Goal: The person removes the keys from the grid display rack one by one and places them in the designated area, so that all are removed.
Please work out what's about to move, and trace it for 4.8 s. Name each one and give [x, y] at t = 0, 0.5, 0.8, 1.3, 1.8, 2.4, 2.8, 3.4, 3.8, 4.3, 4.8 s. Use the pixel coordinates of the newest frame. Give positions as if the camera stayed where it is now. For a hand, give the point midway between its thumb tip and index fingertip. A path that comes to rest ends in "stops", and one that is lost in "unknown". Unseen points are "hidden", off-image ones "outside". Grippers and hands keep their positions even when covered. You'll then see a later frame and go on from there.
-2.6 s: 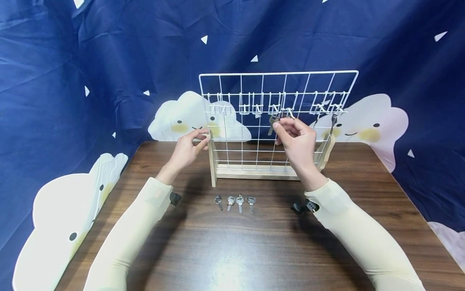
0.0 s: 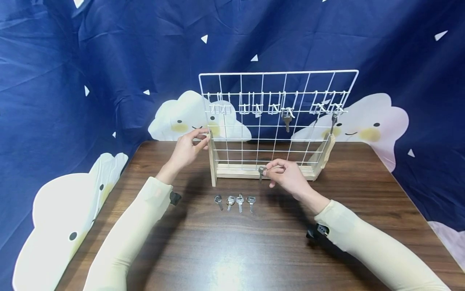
silver key with square head: [262, 173] [260, 186] [260, 191] [261, 198] [261, 202] stops
right hand: [270, 172] [268, 184] [268, 188] [268, 197] [269, 200] [271, 200] [272, 197] [271, 185] [271, 180] [275, 169] [282, 156]

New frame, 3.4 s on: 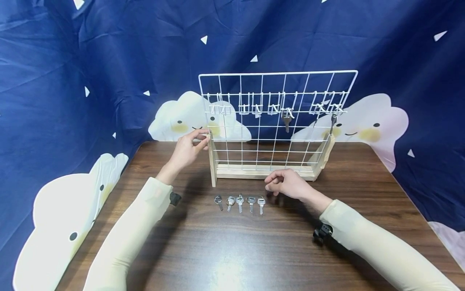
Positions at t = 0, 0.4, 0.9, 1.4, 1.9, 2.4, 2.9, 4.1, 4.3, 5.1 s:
right hand: [271, 185] [270, 180] [275, 169] [281, 157] [287, 146] [293, 133] [296, 124] [291, 120] [291, 120] [296, 124]

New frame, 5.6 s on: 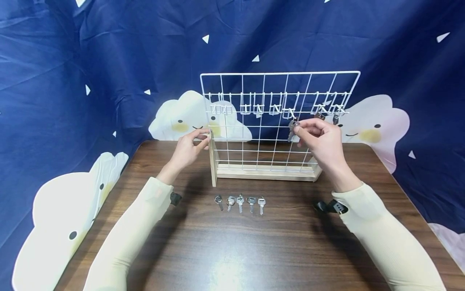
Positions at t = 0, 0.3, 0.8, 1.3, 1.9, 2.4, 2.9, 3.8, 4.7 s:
silver key with small ring: [292, 129] [291, 133] [292, 133] [293, 134] [284, 152] [280, 163] [276, 173] [270, 191] [272, 201]
right hand: [300, 128] [299, 131] [299, 132] [302, 135] [293, 152] [288, 162] [284, 171] [278, 189] [280, 200]

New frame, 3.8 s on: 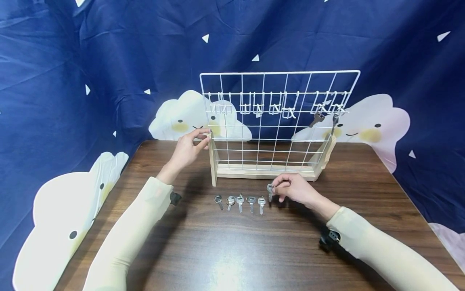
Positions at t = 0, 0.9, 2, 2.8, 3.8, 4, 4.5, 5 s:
silver key with small ring: [270, 191] [272, 201] stops
right hand: [278, 189] [280, 200] [282, 199] [285, 187] [297, 165] [299, 161] [305, 152] [312, 143]

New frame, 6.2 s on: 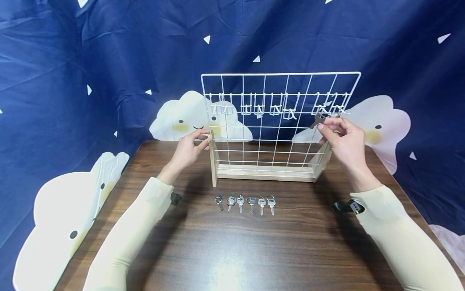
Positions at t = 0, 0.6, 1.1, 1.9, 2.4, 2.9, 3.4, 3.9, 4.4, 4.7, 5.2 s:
silver key with angular head: [318, 120] [316, 121] [319, 123] [325, 127] [321, 132] [310, 144] [302, 154] [297, 162] [292, 170] [288, 175] [283, 189]
right hand: [325, 126] [324, 121] [328, 124] [336, 127] [330, 132] [319, 144] [310, 154] [305, 161] [300, 170] [296, 176] [292, 188]

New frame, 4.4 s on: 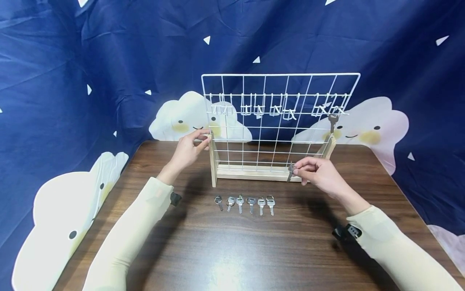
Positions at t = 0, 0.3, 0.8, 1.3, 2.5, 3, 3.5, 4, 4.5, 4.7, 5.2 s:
silver key with angular head: [291, 171] [288, 176] [283, 189] [282, 197] [281, 204] stops
right hand: [299, 170] [296, 176] [291, 188] [289, 197] [289, 202] [290, 199] [295, 192] [302, 180] [311, 165] [314, 161] [323, 149]

